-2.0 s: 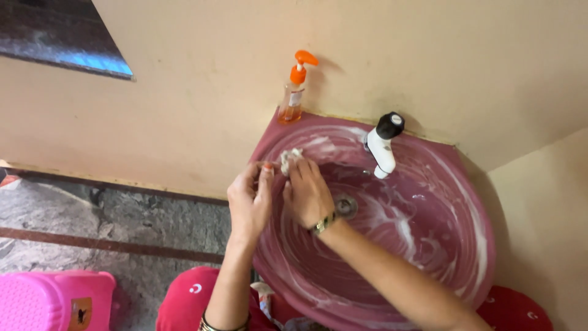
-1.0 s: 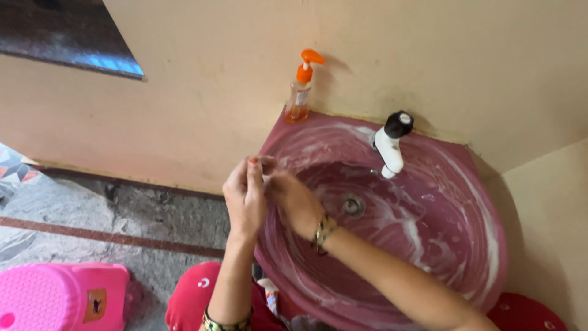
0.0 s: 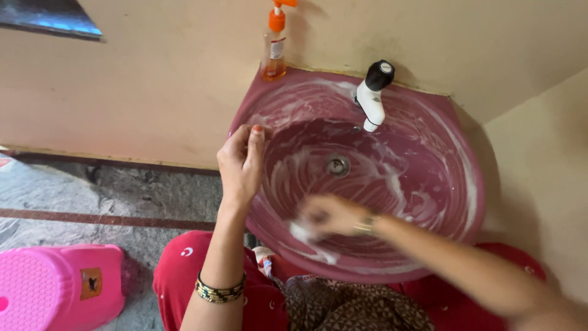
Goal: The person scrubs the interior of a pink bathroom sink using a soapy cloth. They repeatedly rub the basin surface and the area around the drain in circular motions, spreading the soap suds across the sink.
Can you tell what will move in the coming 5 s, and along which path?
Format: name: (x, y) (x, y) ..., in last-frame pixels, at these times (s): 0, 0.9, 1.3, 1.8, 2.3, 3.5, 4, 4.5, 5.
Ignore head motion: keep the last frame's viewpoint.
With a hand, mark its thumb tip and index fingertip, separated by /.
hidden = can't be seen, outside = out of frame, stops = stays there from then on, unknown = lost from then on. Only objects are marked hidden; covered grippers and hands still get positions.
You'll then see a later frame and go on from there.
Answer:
small soapy scrubbing cloth: (304, 228) (334, 172) (367, 165) (413, 154) (378, 229) (338, 106) (332, 95) (336, 100) (330, 104)
left hand: (256, 128)/(266, 135) (272, 132)/(276, 136) (273, 135)/(275, 137) (277, 129)/(274, 130) (279, 131)/(276, 130) (279, 136)/(273, 135) (267, 134)/(266, 135) (264, 134)/(265, 136) (256, 129)/(259, 131)
right hand: (313, 233)/(307, 221) (338, 191)/(340, 190) (369, 208)/(363, 206) (412, 168)/(410, 161) (387, 235)/(375, 230) (305, 137)/(327, 110) (297, 114)/(321, 93) (309, 113)/(323, 99) (303, 118)/(322, 96)

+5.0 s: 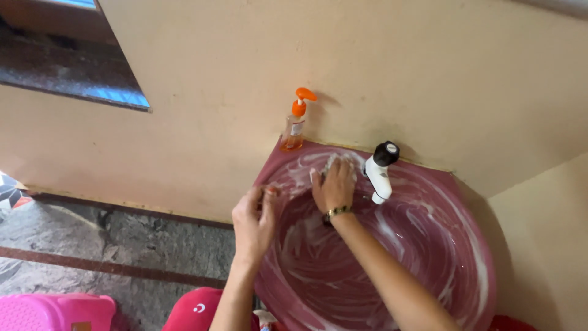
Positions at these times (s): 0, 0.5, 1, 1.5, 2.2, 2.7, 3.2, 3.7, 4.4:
small soapy scrubbing cloth: (337, 164) (328, 168) (320, 162) (297, 183) (272, 199) (288, 262) (417, 305) (398, 315) (460, 243)
left hand: (268, 189)/(271, 190) (248, 187)/(264, 187) (252, 185)/(268, 189) (256, 182)/(270, 187) (245, 186)/(263, 189) (264, 188)/(276, 194) (276, 196)/(286, 201) (294, 191)/(301, 194) (305, 198)/(302, 195)
right hand: (311, 175)/(330, 156) (323, 172)/(318, 161) (308, 167)/(306, 161) (281, 220)/(294, 183) (274, 211)/(265, 206) (279, 273)/(289, 259) (420, 317)/(413, 303) outside/(381, 310) (424, 259)/(448, 237)

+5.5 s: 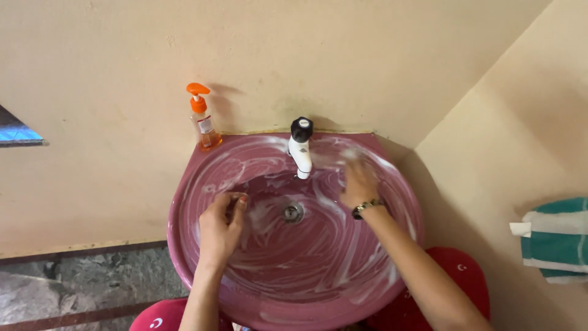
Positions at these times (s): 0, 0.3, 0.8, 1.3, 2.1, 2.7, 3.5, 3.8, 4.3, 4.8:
small soapy scrubbing cloth: (350, 157) (386, 250) (299, 252) (264, 250) (297, 225) (286, 222) (311, 217) (315, 234) (284, 227) (263, 238)
right hand: (340, 192)/(347, 161) (393, 256)/(390, 252) (297, 258)/(299, 253) (265, 262)/(262, 248) (301, 246)/(294, 234) (300, 245)/(285, 227) (321, 239)/(309, 226) (322, 246)/(323, 230) (305, 235)/(294, 229) (272, 257)/(266, 245)

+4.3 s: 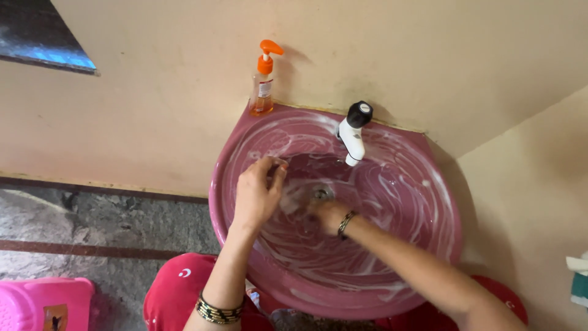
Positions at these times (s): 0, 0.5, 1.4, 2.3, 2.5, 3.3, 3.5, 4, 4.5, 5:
small soapy scrubbing cloth: (301, 208) (285, 213) (283, 184) (338, 155) (335, 150) (339, 144) (342, 144) (284, 130) (257, 142) (300, 211)
left hand: (283, 168)/(281, 163) (280, 166)/(278, 162) (276, 164)/(274, 161) (278, 167)/(276, 163) (276, 168)/(273, 164) (276, 169)/(273, 166) (277, 171)/(274, 167) (268, 165)/(266, 163) (251, 153)/(260, 155) (251, 153)/(257, 154)
right hand: (321, 219)/(310, 211) (290, 233)/(285, 221) (282, 187)/(288, 182) (331, 151)/(336, 149) (341, 148)/(343, 149) (308, 159)/(333, 141) (309, 155)/(336, 142) (285, 145)/(281, 133) (265, 166)/(256, 148) (243, 177)/(241, 168)

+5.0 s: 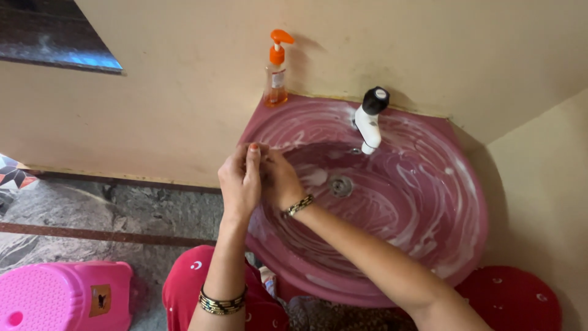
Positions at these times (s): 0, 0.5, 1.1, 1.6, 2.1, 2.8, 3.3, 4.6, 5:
small soapy scrubbing cloth: (308, 205) (353, 276) (423, 269) (437, 238) (440, 249) (400, 153) (391, 136) (395, 155) (334, 142)
left hand: (253, 145)/(260, 147) (272, 149)/(275, 151) (279, 149)/(279, 150) (279, 150)/(281, 152) (285, 153)/(283, 150) (290, 158)/(287, 154) stops
right hand: (249, 170)/(247, 161) (354, 284)/(339, 263) (424, 280)/(415, 261) (440, 248)/(428, 231) (430, 260)/(438, 237) (383, 172)/(399, 147) (384, 146)/(385, 133) (393, 165)/(388, 149) (316, 163)/(336, 137)

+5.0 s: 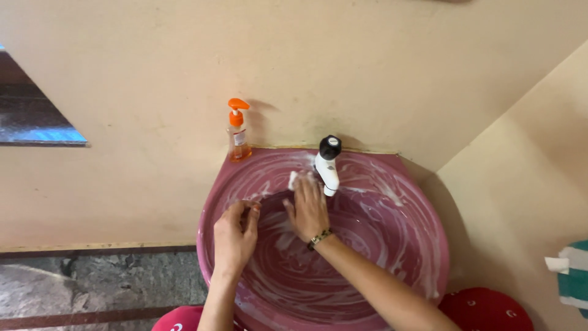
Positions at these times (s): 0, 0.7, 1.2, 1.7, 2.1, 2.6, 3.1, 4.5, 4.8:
small soapy scrubbing cloth: (299, 180) (249, 197) (251, 197) (284, 177) (246, 177) (302, 311) (350, 302) (408, 263) (357, 273)
left hand: (256, 207)/(253, 205) (240, 210)/(237, 206) (260, 214)/(258, 204) (242, 209)/(240, 202) (238, 204)/(235, 199) (227, 202)/(229, 197) (234, 206)/(234, 204) (251, 205)/(252, 200) (254, 205)/(252, 203)
right hand: (285, 202)/(299, 175) (268, 208)/(250, 201) (254, 215)/(248, 202) (281, 197)/(278, 192) (254, 190)/(246, 177) (322, 313)/(297, 319) (353, 314)/(349, 312) (416, 277)/(398, 255) (354, 279)/(350, 277)

